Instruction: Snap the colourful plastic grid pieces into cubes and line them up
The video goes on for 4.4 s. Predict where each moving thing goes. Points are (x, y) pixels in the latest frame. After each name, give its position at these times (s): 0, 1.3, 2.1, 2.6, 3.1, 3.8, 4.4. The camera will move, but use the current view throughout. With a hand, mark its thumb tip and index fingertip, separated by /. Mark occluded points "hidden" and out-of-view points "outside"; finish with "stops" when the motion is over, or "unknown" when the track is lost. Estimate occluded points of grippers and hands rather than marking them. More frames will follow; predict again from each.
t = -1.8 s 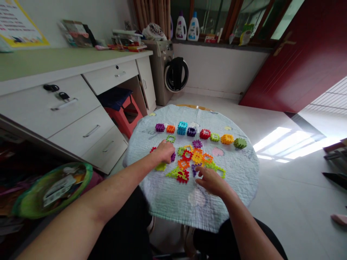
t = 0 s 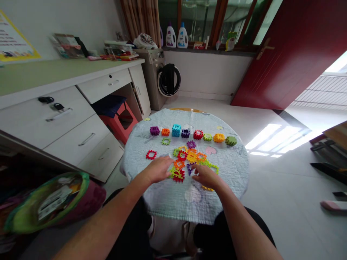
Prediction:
orange patterned grid piece: (201, 157) (192, 154) hidden hidden (189, 159) (192, 161) (193, 160)
orange square grid piece: (179, 165) (179, 165) (179, 165) (179, 165) (169, 163) stops
left hand: (170, 173)/(175, 165) (166, 164)/(166, 157) (163, 165)/(162, 159) (163, 163)/(163, 158) (167, 166)/(167, 162) stops
right hand: (195, 177)/(191, 170) (195, 155)/(192, 151) (166, 148)/(165, 144) (186, 156)/(181, 153) (191, 164)/(188, 155) (192, 165)/(193, 159) (193, 165)/(193, 158)

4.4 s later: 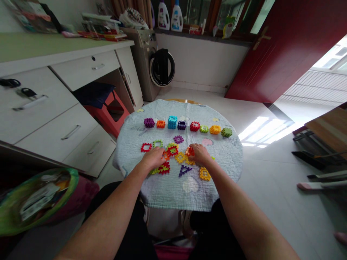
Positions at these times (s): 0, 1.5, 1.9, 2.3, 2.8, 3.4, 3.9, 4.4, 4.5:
orange patterned grid piece: (190, 152) (187, 150) (182, 151) (181, 151) (179, 153) (178, 154) (172, 147) (162, 121) (161, 121)
orange square grid piece: (166, 155) (173, 149) (177, 150) (175, 150) hidden hidden hidden hidden hidden
left hand: (165, 160)/(165, 155) (174, 150)/(176, 148) (180, 152)/(178, 149) (179, 153)/(178, 147) (180, 159)/(180, 147) (180, 161)/(180, 148) (172, 153)/(172, 144) (161, 126)/(161, 120) (161, 124)/(161, 120)
right hand: (190, 157)/(190, 149) (188, 154)/(185, 141) (180, 156)/(180, 142) (181, 156)/(181, 148) (180, 159)/(178, 151) (181, 159)/(178, 150) (183, 159)/(179, 147) (186, 157)/(183, 147) (187, 157)/(183, 147)

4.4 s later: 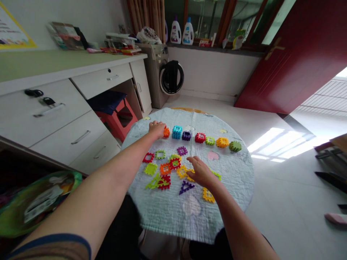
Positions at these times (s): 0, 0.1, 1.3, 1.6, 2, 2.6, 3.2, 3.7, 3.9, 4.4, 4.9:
olive green patterned grid piece: hidden hidden hidden (205, 179) (205, 179) (202, 175) (203, 170) (201, 171) (202, 169) (203, 166) (215, 161)
red solid square piece: (164, 183) (164, 183) (164, 183) (164, 183) (164, 183) (168, 174) (169, 173) hidden hidden hidden hidden
lime green triangle piece: (163, 181) (163, 181) hidden hidden hidden hidden (169, 180) (172, 179) (173, 177) (176, 181) (176, 184)
left hand: (165, 136)/(166, 129) (165, 134)/(166, 129) (171, 196)/(177, 182) (165, 198)/(171, 186) (162, 187)/(167, 183) (165, 180)/(169, 171) (170, 179)/(175, 167) (167, 179)/(170, 176) (167, 177)/(171, 177) (167, 179)/(172, 178) (170, 181)/(174, 178)
right hand: (189, 172)/(185, 161) (189, 173)/(186, 161) (196, 173)/(194, 164) (207, 172)/(204, 164) (213, 176)/(209, 169) (204, 183)/(204, 171) (204, 177)/(202, 167) (201, 177)/(199, 167) (203, 175)/(201, 164) (204, 173)/(201, 161) (215, 166)/(215, 157)

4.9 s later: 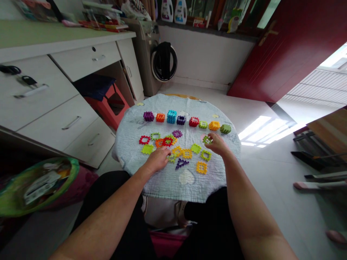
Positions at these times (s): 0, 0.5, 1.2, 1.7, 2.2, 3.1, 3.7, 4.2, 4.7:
olive green patterned grid piece: (207, 140) (201, 142) stops
olive green square grid piece: (170, 139) (170, 139) (172, 140) (174, 141) (174, 139) (207, 134) (203, 140) stops
red square frame piece: (168, 142) (168, 142) (172, 145) (174, 151) stops
left hand: (166, 158)/(170, 157) (167, 151)/(170, 150) (170, 149)/(175, 139) (172, 144)/(174, 138) (173, 142)/(176, 139) (177, 140)/(176, 137) (175, 138)/(174, 136) (169, 134)/(167, 132) (152, 132)/(152, 129)
right hand: (207, 144)/(207, 137) (207, 143)/(207, 136) (203, 147)/(202, 143) (204, 145)/(204, 140) (210, 143)/(209, 140) (204, 139)/(204, 131) (203, 147)/(202, 139) stops

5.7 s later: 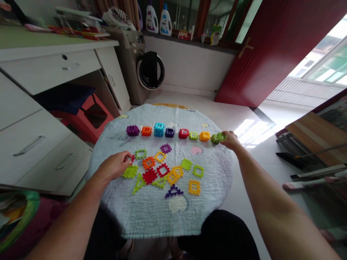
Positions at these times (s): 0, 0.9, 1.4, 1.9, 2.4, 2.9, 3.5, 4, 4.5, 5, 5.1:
lime green square frame piece: (198, 171) (198, 171) (198, 171) (196, 170) (197, 171) (197, 172) (205, 160) (200, 162) (191, 158) stops
lime green solid square piece: (186, 165) (186, 165) (186, 165) (186, 165) (190, 154) (190, 161) stops
left hand: (131, 162)/(132, 161) (134, 162)/(135, 160) (132, 163)/(133, 160) (127, 164)/(128, 160) (129, 162)/(130, 160) (123, 162)/(124, 158) (127, 163)/(126, 160) (126, 162)/(127, 159) (130, 161)/(131, 156) (129, 157)/(129, 152) (130, 157)/(131, 152)
right hand: (221, 143)/(221, 134) (219, 142)/(216, 132) (203, 160)/(200, 152) (194, 176)/(194, 163) (191, 159)/(188, 155) (203, 168)/(202, 160) (208, 167)/(205, 162) (200, 167)/(204, 160) (191, 163)/(193, 155) (189, 165)/(192, 158) (189, 165)/(192, 158)

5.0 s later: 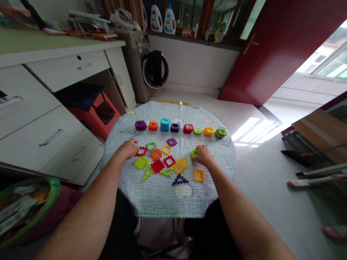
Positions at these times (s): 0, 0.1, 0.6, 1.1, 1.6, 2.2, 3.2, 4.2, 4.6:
lime green square frame piece: (194, 152) (194, 152) (197, 137) (196, 129) (197, 129) hidden hidden hidden hidden
lime green solid square piece: (194, 153) (194, 154) (197, 138) (196, 129) stops
red square frame piece: (169, 161) (169, 161) (169, 161) (169, 161) (169, 161) (169, 161) (174, 159) (178, 160) (178, 159)
red solid square piece: (157, 166) (157, 166) (157, 166) (157, 166) (157, 166) (157, 166) (157, 166) (161, 163) (166, 164)
left hand: (139, 148)/(139, 144) (139, 148)/(140, 144) (142, 148)/(143, 144) (142, 146)/(142, 144) (142, 147)/(142, 144) (138, 150)/(141, 145) (145, 153)/(144, 147) (158, 165)/(159, 163) (163, 166)/(166, 163)
right hand: (194, 157)/(197, 151) (194, 157)/(197, 151) (198, 143)/(198, 135) (199, 132)/(197, 127) (198, 136)/(198, 127) (189, 170)/(188, 161) (176, 165)/(173, 165) (177, 164)/(176, 159) (176, 162)/(181, 157)

